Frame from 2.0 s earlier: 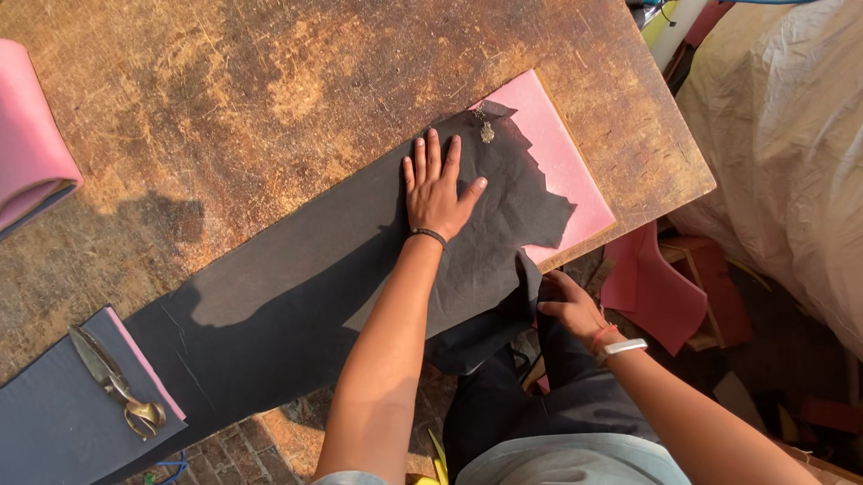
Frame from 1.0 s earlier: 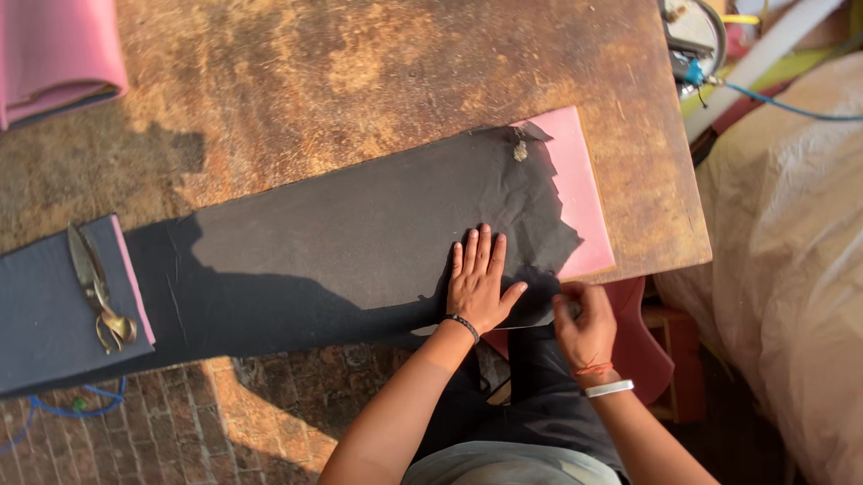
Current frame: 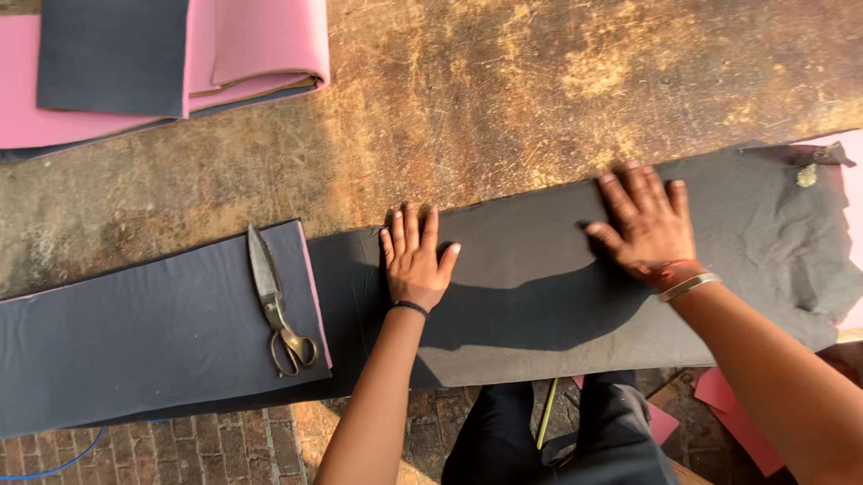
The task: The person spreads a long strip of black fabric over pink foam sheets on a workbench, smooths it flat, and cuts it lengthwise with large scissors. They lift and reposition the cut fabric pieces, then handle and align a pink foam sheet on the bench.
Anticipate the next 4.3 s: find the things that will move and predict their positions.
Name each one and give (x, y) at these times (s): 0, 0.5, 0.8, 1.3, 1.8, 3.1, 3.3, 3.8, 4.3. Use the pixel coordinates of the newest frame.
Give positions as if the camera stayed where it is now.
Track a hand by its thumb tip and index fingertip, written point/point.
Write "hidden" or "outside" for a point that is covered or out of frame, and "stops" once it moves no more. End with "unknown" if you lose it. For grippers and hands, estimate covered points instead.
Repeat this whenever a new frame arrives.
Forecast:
large brass-handled scissors: (274, 310) (287, 301) (526, 306) (859, 451) (822, 471) (818, 382) (818, 367) (819, 321) (797, 213)
small ragged black fabric scrap: (829, 229) (829, 229) (829, 229) (829, 229) (829, 229) (815, 251) (820, 245) (807, 233) outside
left hand: (458, 243)/(434, 204) (298, 293)/(285, 284) (502, 305)/(503, 281) (753, 284)/(798, 270) (746, 235)/(809, 222) (781, 283)/(784, 275) (791, 284)/(793, 278) (807, 263)/(798, 267) outside
right hand: (586, 228)/(600, 176) (582, 279)/(590, 250) (573, 380)/(569, 357) (744, 453)/(734, 459) (723, 482)/outside (727, 398)/(763, 414) (735, 384)/(758, 397) (740, 327)/(767, 344) (734, 298)/(744, 304)

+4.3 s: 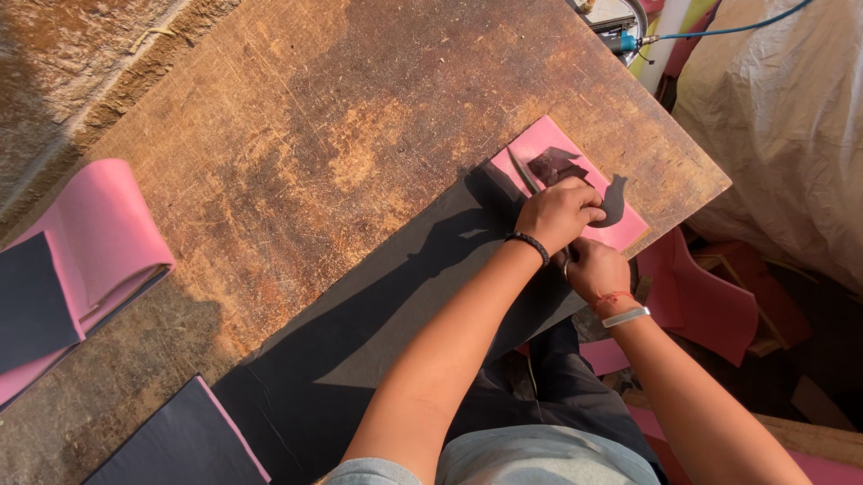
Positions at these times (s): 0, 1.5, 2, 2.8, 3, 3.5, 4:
large brass-handled scissors: (533, 186) (627, 226) (661, 199) (593, 205) (574, 215) (497, 269) (379, 353)
large black fabric sheet: (533, 323) (456, 359) (473, 336) (466, 336) (464, 333) (456, 342) (458, 338)
small ragged black fabric scrap: (577, 182) hidden (485, 421) (485, 421) (485, 421) (485, 421) hidden
left hand: (599, 213)/(597, 207) (493, 370)/(485, 358) (570, 238)/(575, 245) (551, 242)/(552, 244) (547, 241)/(553, 244) (562, 253)/(566, 261) (594, 272)/(594, 278)
right hand: (555, 254)/(571, 253) (631, 275)/(650, 286) (714, 205)/(724, 183) (640, 199)/(647, 188) (620, 211)/(615, 198) (530, 269)/(544, 254) (404, 351)/(423, 332)

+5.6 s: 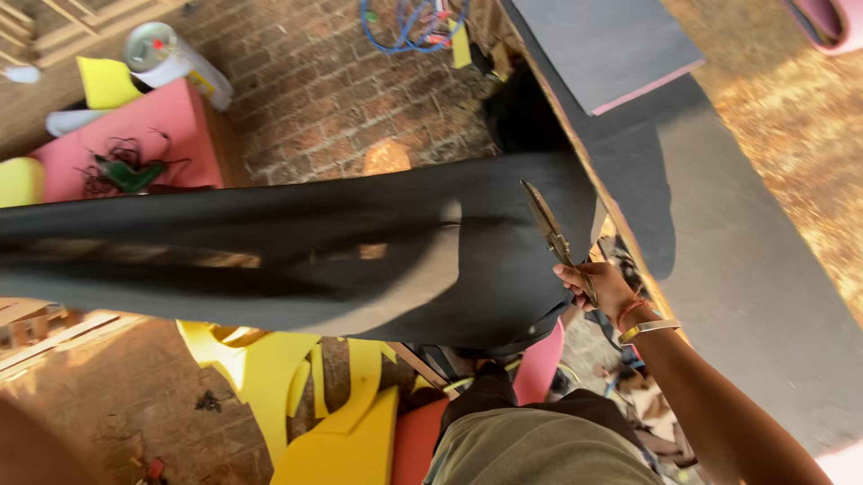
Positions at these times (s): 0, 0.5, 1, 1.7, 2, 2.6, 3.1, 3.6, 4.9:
large brass-handled scissors: (557, 242) (465, 183) (417, 173) (586, 14) (595, 21) (596, 35) (566, 28) outside outside
blue air hose: (409, 27) (409, 27) (409, 27) (409, 27) (409, 27) (409, 27) (409, 27) (409, 27) (366, 1)
large black fabric sheet: hidden hidden (250, 332) (401, 128) (389, 122) (278, 130) (411, 314) stops
right hand: (558, 267)/(567, 287) (482, 208)/(495, 225) (445, 201)/(462, 214) (574, 62)/(582, 81) (584, 72)/(592, 87) (583, 79)/(591, 96) (552, 73)/(552, 80) outside outside

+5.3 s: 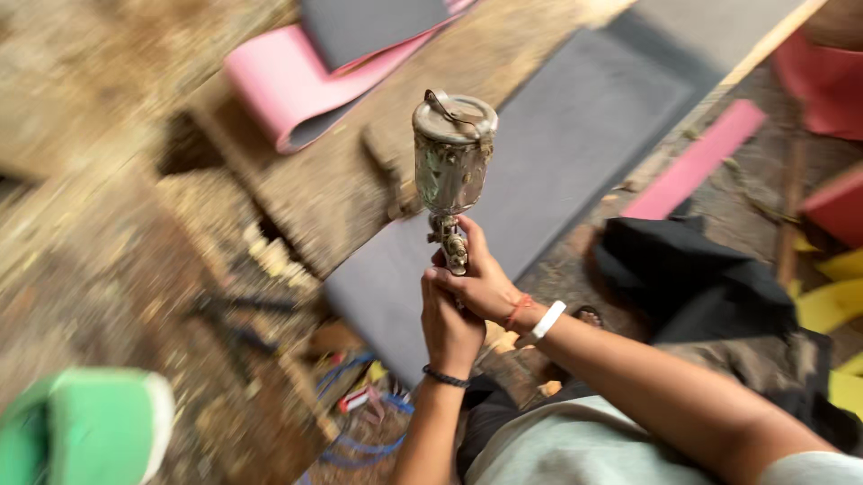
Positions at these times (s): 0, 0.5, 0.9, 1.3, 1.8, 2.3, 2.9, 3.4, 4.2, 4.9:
metal spray gun: (452, 182) outside outside outside outside outside outside outside outside (325, 205)
blue air hose: (364, 438) (622, 260) (689, 174) (740, 147) (766, 143) (762, 112) (823, 157) (782, 133) (607, 281) (515, 389)
left hand: (474, 289)/(452, 265) (644, 267)/(630, 275) (699, 126)/(692, 134) (772, 66)/(764, 75) (845, 44)/(835, 56) (861, 19)/(847, 32) outside outside (691, 262)/(672, 265) (527, 411)/(510, 416)
right hand: (431, 273)/(451, 215) outside outside outside outside outside outside outside (676, 14)/outside (378, 256)/(354, 225)

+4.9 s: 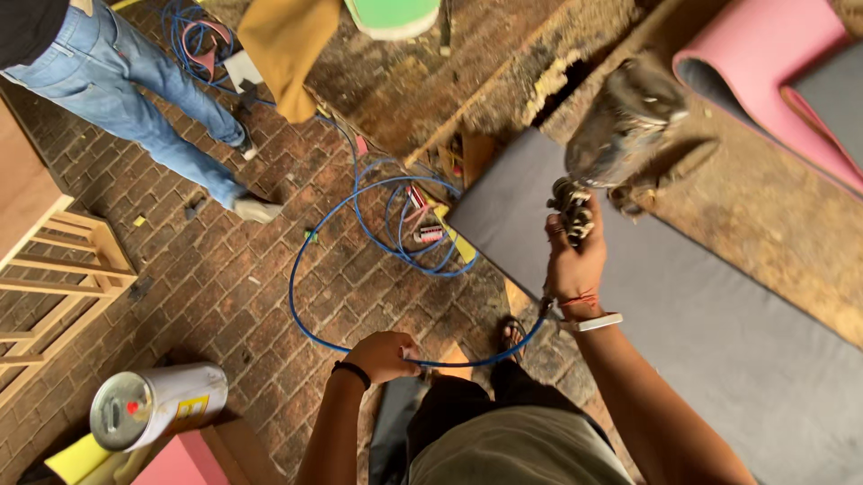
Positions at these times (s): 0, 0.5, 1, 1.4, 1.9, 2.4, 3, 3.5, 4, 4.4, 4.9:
metal spray gun: (604, 155) (469, 55) (425, 51) (408, 65) (408, 65) hidden hidden hidden hidden hidden hidden
blue air hose: (431, 364) (361, 261) (384, 253) (444, 281) stops
medium black fabric patch: (639, 418) (639, 418) (639, 418) (639, 418) (639, 418) (639, 418) (594, 390) outside outside outside outside
left hand: (416, 371)/(411, 356) (329, 241)/(326, 235) (341, 205)/(345, 196) (387, 192)/(396, 191) (456, 376)/(465, 372) (478, 365)/(484, 358) (521, 328)/(522, 331) outside outside outside outside
right hand: (552, 218)/(585, 189) (441, 115)/(467, 103) (406, 113)/(448, 98) (417, 173)/(428, 164) (495, 444)/(501, 436) (479, 453)/(483, 449) (512, 457)/(517, 454) outside outside outside unknown

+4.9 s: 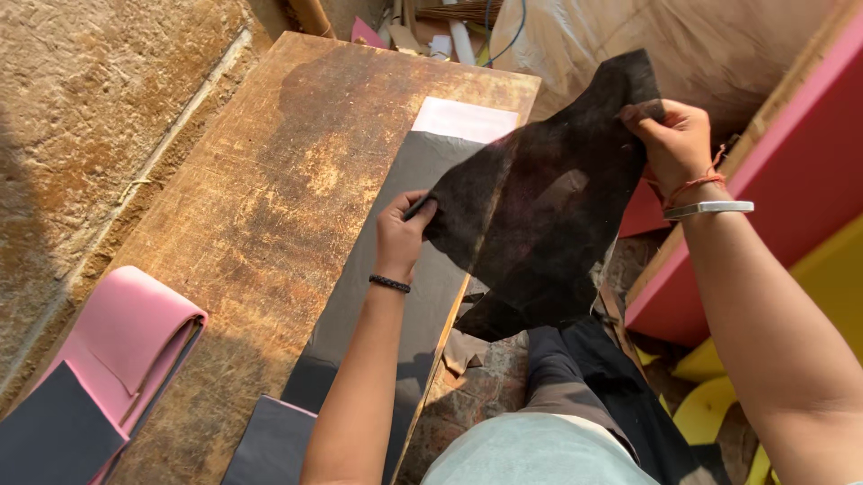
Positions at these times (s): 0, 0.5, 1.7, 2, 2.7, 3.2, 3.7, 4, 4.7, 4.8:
medium black fabric patch: (546, 202) (584, 36) (460, 69) (472, 75) (465, 88) (465, 88) (465, 88) (465, 88) hidden hidden
left hand: (432, 202)/(434, 198) (487, 81)/(485, 81) (408, 164)/(405, 170) (405, 167)/(402, 170) (481, 160)/(468, 138) (506, 148)/(496, 128) (433, 208)/(403, 203) (421, 279)/(406, 288) outside outside
right hand: (630, 110)/(627, 118) outside (424, 162)/(417, 139) (433, 152)/(434, 127) (494, 168)/(508, 144) (497, 173)/(511, 148) (483, 160)/(497, 135) (461, 175)/(459, 145) outside outside

